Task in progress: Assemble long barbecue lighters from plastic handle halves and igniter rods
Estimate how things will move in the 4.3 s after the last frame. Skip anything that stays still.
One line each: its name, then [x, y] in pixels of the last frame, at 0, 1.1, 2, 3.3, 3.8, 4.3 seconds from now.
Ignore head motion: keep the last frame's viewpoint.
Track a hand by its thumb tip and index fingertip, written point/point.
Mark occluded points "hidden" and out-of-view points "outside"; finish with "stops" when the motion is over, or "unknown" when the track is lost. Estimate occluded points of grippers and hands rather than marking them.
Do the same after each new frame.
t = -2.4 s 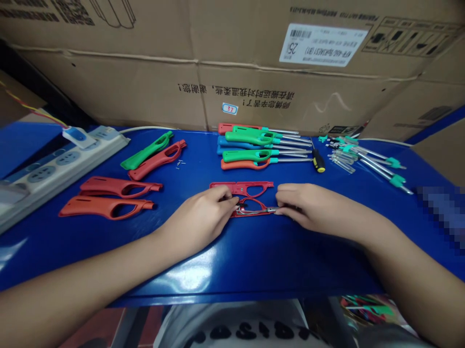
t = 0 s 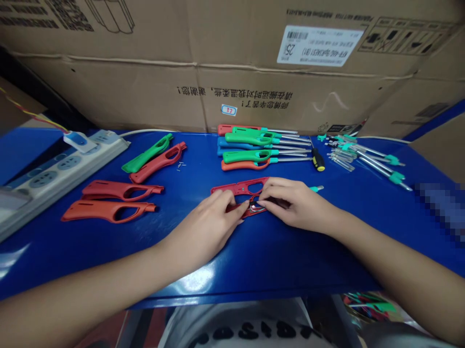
metal igniter rod with green collar: [296, 195] [296, 197] [295, 196] [302, 203] stops
small green trigger piece: hidden hidden hidden hidden [340, 137] [284, 178]
left hand: [242, 219]/[251, 206] [231, 218]/[252, 210] stops
right hand: [262, 204]/[260, 207] [267, 213]/[263, 212] [266, 211]/[261, 209] [346, 152]/[346, 150] [339, 128]/[343, 130] [284, 174]/[282, 171]

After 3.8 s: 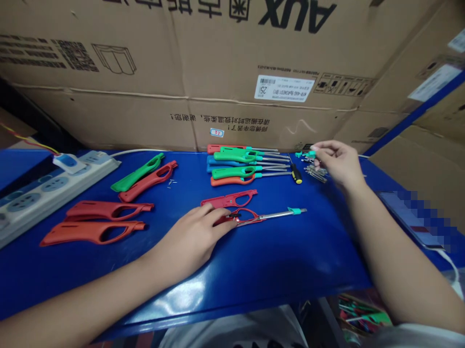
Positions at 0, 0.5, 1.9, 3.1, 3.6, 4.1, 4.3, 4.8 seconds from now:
small green trigger piece: [310, 155] [266, 191] [240, 220] stops
left hand: [217, 230]/[239, 224] [220, 230]/[240, 222] [229, 231]/[235, 224] [230, 233]/[239, 221] [228, 232]/[240, 219] [230, 232]/[242, 216] [230, 233]/[243, 220] [221, 236]/[243, 223]
right hand: [308, 148]/[312, 149] [265, 188]/[265, 185] [251, 221]/[248, 225] [253, 224]/[252, 228] [258, 223]/[252, 229] [243, 231]/[239, 228] [244, 230]/[243, 229] [252, 224]/[250, 224]

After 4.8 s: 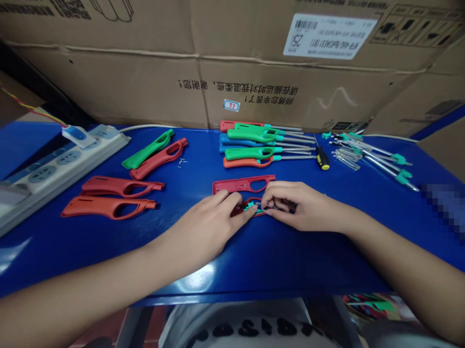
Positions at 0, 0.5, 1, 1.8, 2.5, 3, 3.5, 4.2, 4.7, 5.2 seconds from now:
metal igniter rod with green collar: [296, 204] [296, 206] [296, 208] [297, 202] [299, 193] [308, 199] stops
small green trigger piece: [251, 206] [252, 206] [252, 207] [256, 206] [255, 203] [261, 201] [261, 201] [261, 201] [254, 200] [259, 201]
small clear gas tube with metal valve: hidden hidden hidden hidden hidden hidden [299, 159] [248, 209] [240, 187] [241, 192]
left hand: [233, 221]/[257, 209] [234, 221]/[249, 216] [233, 221]/[251, 217] [244, 220]/[248, 207] [228, 217]/[241, 204] [240, 210]/[245, 203] [252, 211]/[258, 180] [251, 216]/[263, 201] [244, 197]/[246, 190] [244, 197]/[250, 192]
right hand: [268, 212]/[266, 211] [278, 216]/[272, 217] [277, 221]/[268, 216] [275, 217]/[265, 216] [269, 220]/[247, 197] [343, 163]/[351, 162] [296, 163]/[299, 159] [262, 204]/[257, 201] [261, 213]/[256, 209] [261, 194]/[264, 195]

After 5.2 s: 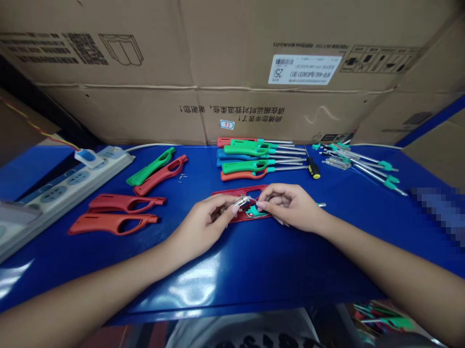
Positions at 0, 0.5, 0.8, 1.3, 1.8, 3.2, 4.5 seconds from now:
small clear gas tube with metal valve: [238, 204] [240, 208] stops
left hand: [240, 209]/[246, 203] [242, 212]/[250, 207] [243, 213]/[252, 208] stops

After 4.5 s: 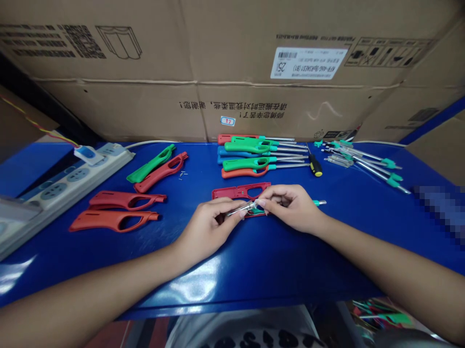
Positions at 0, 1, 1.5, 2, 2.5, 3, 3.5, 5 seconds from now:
small clear gas tube with metal valve: [240, 209] [242, 208] [243, 208] [242, 208] [235, 212] [237, 214] [236, 216] [235, 217]
left hand: [247, 212]/[254, 207] [248, 213]/[254, 208] [249, 213]/[253, 205] [249, 214]/[252, 203] [237, 215]/[238, 213] [237, 220]/[242, 215] [236, 219]/[241, 217] [233, 218]/[234, 221]
right hand: [256, 203]/[257, 207] [256, 203]/[258, 207] [255, 201]/[260, 206] [254, 202]/[260, 206] [262, 188]/[262, 196] [259, 201]/[252, 198] [260, 218]/[244, 216] [263, 227]/[241, 223]

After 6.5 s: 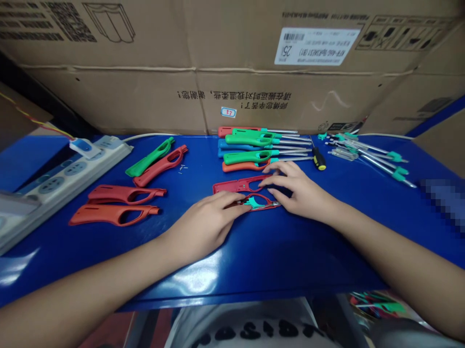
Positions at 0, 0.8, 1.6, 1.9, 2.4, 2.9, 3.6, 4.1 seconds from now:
red handle half (base shell): [247, 205] [245, 204] [243, 205] [243, 206] [243, 206] [242, 199] [248, 193] [248, 208]
red handle half (cover shell): [243, 185] [250, 182] [243, 200] [243, 201] [243, 201] [242, 195] [248, 188] [248, 206]
metal igniter rod with green collar: hidden [296, 204] [304, 203] [304, 203] [304, 203] [305, 194] hidden hidden
small green trigger piece: [253, 203] [253, 203] [253, 199] [253, 200] [253, 200] hidden hidden [267, 207]
left hand: [237, 215]/[254, 208] [235, 201]/[245, 182] [224, 211]/[231, 201] [225, 212]/[233, 200] [224, 211]/[231, 201] [233, 203]/[232, 195] [230, 201]/[238, 188] [238, 224]/[244, 201]
right hand: [271, 188]/[261, 188] [272, 176]/[275, 178] [259, 210]/[250, 195] [259, 210]/[252, 197] [257, 212]/[252, 198] [268, 201]/[265, 196] [274, 197]/[268, 191] [273, 198]/[282, 212]

